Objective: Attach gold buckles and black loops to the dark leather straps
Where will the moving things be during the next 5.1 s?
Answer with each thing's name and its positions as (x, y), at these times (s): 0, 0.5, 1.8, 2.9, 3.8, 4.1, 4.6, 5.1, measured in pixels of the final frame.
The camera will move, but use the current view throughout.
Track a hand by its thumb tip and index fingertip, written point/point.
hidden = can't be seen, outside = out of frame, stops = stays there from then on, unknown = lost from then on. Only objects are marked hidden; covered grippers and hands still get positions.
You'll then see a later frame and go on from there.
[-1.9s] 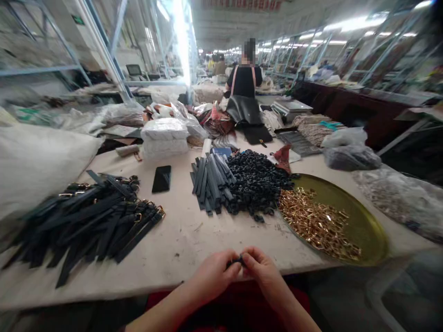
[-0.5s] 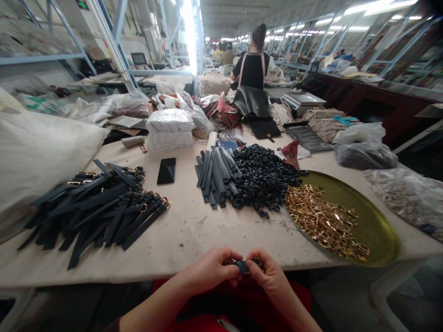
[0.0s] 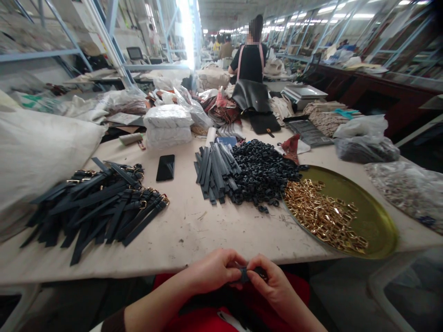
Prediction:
dark leather strap with gold buckle: (241, 273) (240, 269) (224, 238) (225, 234) stops
dark leather strap: hidden hidden hidden (228, 254) (243, 234) (244, 238) (244, 238) (244, 242)
small black loop: hidden hidden hidden (272, 213) (259, 227) (253, 233) (253, 233) (251, 236)
left hand: (241, 279)/(252, 279) (242, 278)/(240, 293) (229, 213)/(226, 220) (241, 240)/(246, 237) (243, 237)/(245, 249) (241, 242)/(241, 248) (241, 242)/(242, 247) (243, 246)/(247, 255)
right hand: (248, 272)/(250, 278) (249, 267)/(250, 272) (238, 232)/(240, 237) (263, 211)/(261, 211) (253, 228)/(254, 234) (254, 228)/(254, 232) (256, 232)/(259, 236) (255, 237)/(253, 234)

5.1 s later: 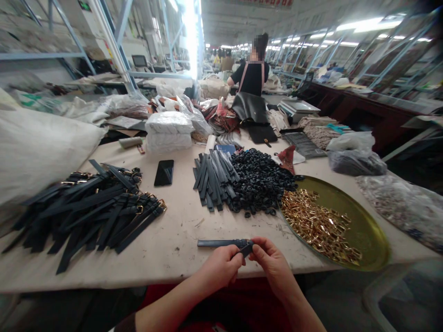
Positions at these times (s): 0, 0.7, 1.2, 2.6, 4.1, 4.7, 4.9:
dark leather strap: (243, 252) (246, 260) (248, 260) (246, 253) (238, 250) (241, 257) (240, 260)
small black loop: (250, 245) (248, 258) (245, 262) hidden hidden hidden hidden
left hand: (242, 255)/(246, 265) (245, 262)/(245, 273) (244, 266)/(245, 242) (246, 256)/(246, 263) (243, 256)/(242, 259) (243, 264)/(243, 268) (245, 271)/(243, 273)
right hand: (254, 246)/(252, 243) (251, 260)/(249, 255) (250, 259)/(244, 253) (306, 241)/(305, 243) (245, 266)/(239, 249) (246, 272)/(239, 255) (243, 270)/(242, 250)

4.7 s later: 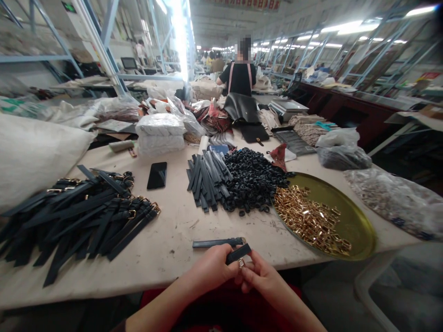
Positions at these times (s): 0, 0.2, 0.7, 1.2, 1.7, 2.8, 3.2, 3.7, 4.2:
dark leather strap: (235, 255) (234, 258) (234, 258) (233, 262) (231, 265) (238, 271) (241, 258) (237, 255) (235, 243)
gold buckle: (242, 264) (243, 261) (245, 251) (239, 261) (239, 262) (237, 271) (236, 258) hidden hidden
left hand: (237, 263)/(237, 266) (239, 269)/(237, 272) (231, 261)/(230, 271) (238, 263)/(238, 270) (238, 270)/(237, 274) (242, 280)/(237, 286) (244, 263)/(246, 265) (241, 258)/(240, 265) (241, 245)/(240, 255)
right hand: (240, 270)/(234, 254) (237, 268)/(236, 248) (248, 249)/(247, 244) (243, 254)/(242, 257) (243, 259)/(245, 260) (239, 274)/(243, 278) (261, 239)/(257, 240) (265, 211)/(264, 213) (251, 241)/(249, 244)

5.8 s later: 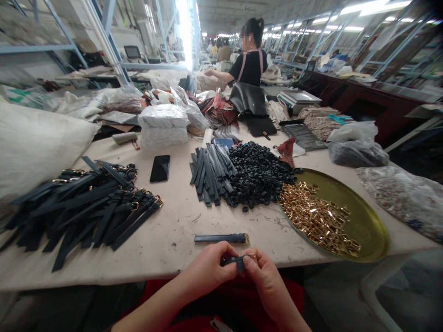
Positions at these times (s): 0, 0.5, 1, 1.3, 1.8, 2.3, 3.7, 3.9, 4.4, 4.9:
dark leather strap: (230, 261) (231, 266) (235, 274) (236, 278) (236, 284) (236, 280) (237, 278) (230, 264) (216, 243) (224, 244)
gold buckle: (253, 255) hidden hidden hidden hidden hidden (250, 273) (247, 261) (247, 250) (246, 241)
small black loop: (240, 264) (240, 267) (238, 276) (239, 280) (240, 280) (241, 281) (242, 279) (241, 266) hidden hidden
left hand: (241, 265)/(238, 263) (240, 274)/(245, 274) (231, 281)/(245, 274) (230, 284)/(246, 279) (231, 287)/(249, 273) (230, 282)/(238, 261) (235, 283)/(245, 259) (237, 268)/(244, 249) (225, 210)/(225, 211) (239, 228)/(238, 228)
right hand: (245, 257)/(246, 264) (243, 262)/(247, 263) (245, 277)/(244, 280) (247, 279)/(247, 284) (242, 282)/(246, 285) (244, 280)/(240, 279) (249, 281)/(239, 269) (246, 265)/(238, 257) (228, 240)/(224, 227) (248, 231)/(242, 221)

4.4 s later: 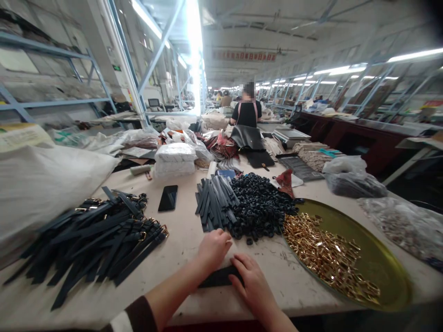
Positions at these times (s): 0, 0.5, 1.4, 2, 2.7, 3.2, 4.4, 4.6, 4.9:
dark leather strap: hidden (235, 233) (225, 300) (229, 325) (248, 324) outside (264, 311) (266, 307) (266, 307)
gold buckle: (255, 290) (253, 278) stops
small black loop: hidden hidden hidden (259, 286) (253, 320) outside (261, 314) hidden hidden
left hand: (231, 243)/(231, 243) (245, 262)/(244, 262) (232, 288)/(236, 273) (245, 311)/(255, 299) (247, 329)/outside outside (264, 321)/(261, 297) (267, 315)/(270, 316) (268, 317)/(266, 326)
right hand: (234, 277)/(230, 261) (254, 266)/(248, 254) (249, 247)/(252, 251) (261, 285)/(256, 277) (256, 326)/(256, 315) outside (266, 306)/(262, 306) (273, 304)/(269, 319) (271, 297)/(282, 322)

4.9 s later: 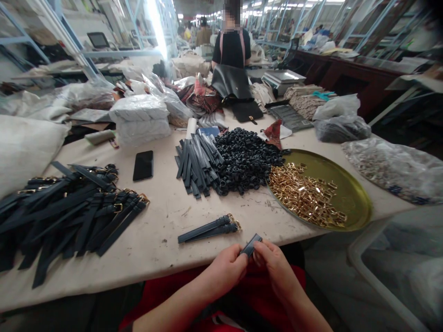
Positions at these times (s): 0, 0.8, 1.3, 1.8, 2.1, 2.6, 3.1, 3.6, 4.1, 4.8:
dark leather strap: (248, 249) (242, 233) (242, 247) (227, 229) (223, 235) (224, 237) (225, 245) (228, 254) (228, 256) (229, 265)
gold buckle: hidden hidden hidden (242, 234) (232, 243) (230, 249) (239, 235) (226, 253) (228, 259) (229, 264)
left hand: (249, 257)/(247, 264) (246, 234)/(244, 245) (244, 249)/(240, 257) (235, 236)/(236, 238) (229, 243)/(230, 246) (227, 246)/(227, 251) (223, 249)/(225, 260) (230, 259)/(229, 265) (232, 261)/(228, 265) (232, 274)/(228, 277)
right hand: (252, 241)/(262, 257) (285, 190)/(285, 194) (280, 186)/(284, 191) (245, 232)/(245, 240) (229, 244)/(228, 240) (234, 258)/(232, 258) (244, 236)/(243, 229) (233, 254)/(231, 250) (233, 253)/(229, 253) (232, 265)/(235, 265)

